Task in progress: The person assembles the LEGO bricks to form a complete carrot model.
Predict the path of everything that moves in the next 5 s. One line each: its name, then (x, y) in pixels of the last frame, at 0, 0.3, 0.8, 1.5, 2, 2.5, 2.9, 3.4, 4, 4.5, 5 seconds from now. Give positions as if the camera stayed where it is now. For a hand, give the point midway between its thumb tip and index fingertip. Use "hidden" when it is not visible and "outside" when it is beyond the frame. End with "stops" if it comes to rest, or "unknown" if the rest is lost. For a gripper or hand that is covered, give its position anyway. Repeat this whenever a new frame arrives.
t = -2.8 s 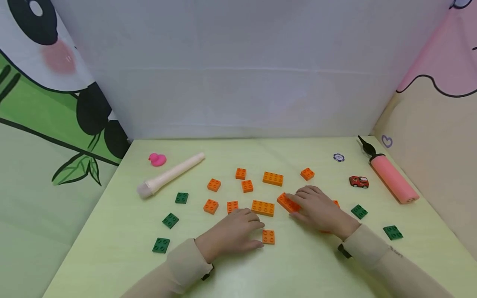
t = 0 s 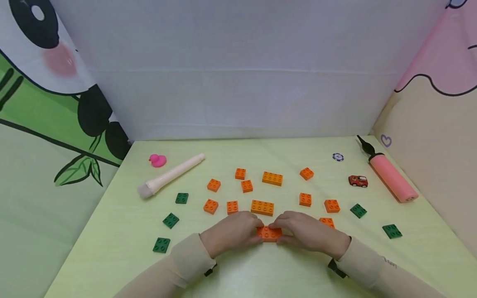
light orange 2x4 brick: (262, 208) (262, 208) (262, 208) (263, 208) (279, 205) (286, 225) (284, 229) stops
left hand: (255, 236) (254, 236) (254, 235) (254, 235) (256, 235) (256, 235) (256, 235) (256, 235) (255, 235) (266, 193) (268, 177)
right hand: (266, 235) (266, 235) (262, 206) (258, 208) (274, 206) (281, 226) (280, 230) stops

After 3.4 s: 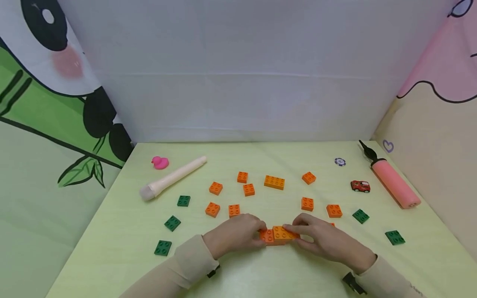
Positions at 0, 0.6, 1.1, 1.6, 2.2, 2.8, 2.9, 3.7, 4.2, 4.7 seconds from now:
light orange 2x4 brick: (274, 182) (274, 182) (274, 182) (277, 183) (277, 184) (258, 223) (258, 228) (260, 232) stops
left hand: (257, 239) (257, 239) (268, 197) (270, 180) (270, 184) (254, 221) (254, 227) (257, 232) stops
right hand: (282, 235) (282, 235) (281, 234) (280, 233) (280, 234) (280, 233) (279, 233) (280, 232) (280, 232) (302, 220)

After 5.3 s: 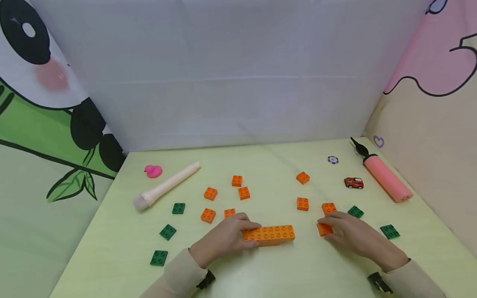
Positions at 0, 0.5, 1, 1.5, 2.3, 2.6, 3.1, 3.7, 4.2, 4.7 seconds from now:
orange 2x2 brick: (325, 228) (316, 222) (290, 227) stops
orange 2x2 brick: (329, 209) (329, 209) (329, 209) (329, 209) (329, 209) (329, 209) (329, 209) (329, 210) (327, 206) (293, 214)
right hand: (314, 229) (305, 223) (281, 228) (279, 229) (278, 229) (279, 228) (308, 210) (320, 212) (317, 207) (286, 216)

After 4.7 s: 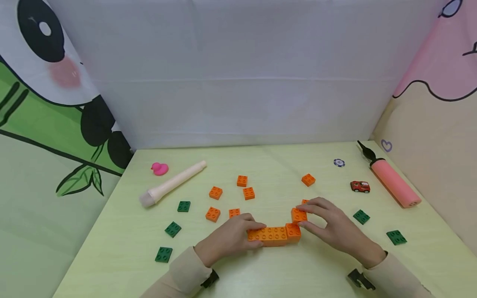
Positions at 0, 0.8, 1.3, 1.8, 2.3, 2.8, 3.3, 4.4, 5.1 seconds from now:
orange 2x2 brick: (299, 215) (280, 230) stops
orange 2x2 brick: (234, 213) (234, 213) (234, 213) (234, 213) (234, 213) (234, 213) (235, 215) (266, 229) (266, 229)
left hand: (258, 235) (258, 235) (258, 235) (258, 235) (258, 235) (242, 220) (231, 216) (263, 230) (263, 230)
right hand: (292, 217) (271, 231) (271, 232) (270, 232) (280, 231) stops

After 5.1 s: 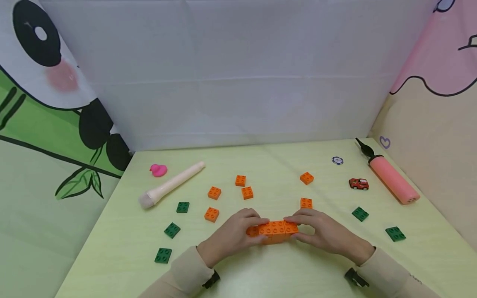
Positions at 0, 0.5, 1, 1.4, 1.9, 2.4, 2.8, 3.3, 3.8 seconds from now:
orange 2x2 brick: (212, 214) (212, 214) (212, 215) (212, 215) (213, 217) (237, 221) (250, 230) stops
left hand: (262, 229) (262, 230) (237, 218) (208, 216) (208, 218) (233, 222) (246, 231) stops

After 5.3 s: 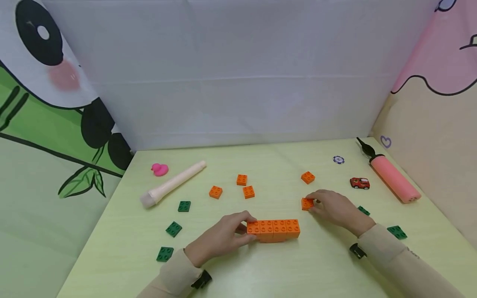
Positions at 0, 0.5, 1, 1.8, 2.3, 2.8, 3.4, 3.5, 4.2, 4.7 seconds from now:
orange 2x2 brick: (307, 204) (306, 199) (289, 221) stops
orange 2x2 brick: (308, 177) (308, 177) (308, 177) (308, 177) (308, 177) (308, 177) (309, 178) (309, 178) (307, 182) (278, 213)
right hand: (301, 203) (298, 201) (283, 222) (280, 224) (280, 224) (292, 186) (299, 179) (300, 180) (296, 183) (268, 217)

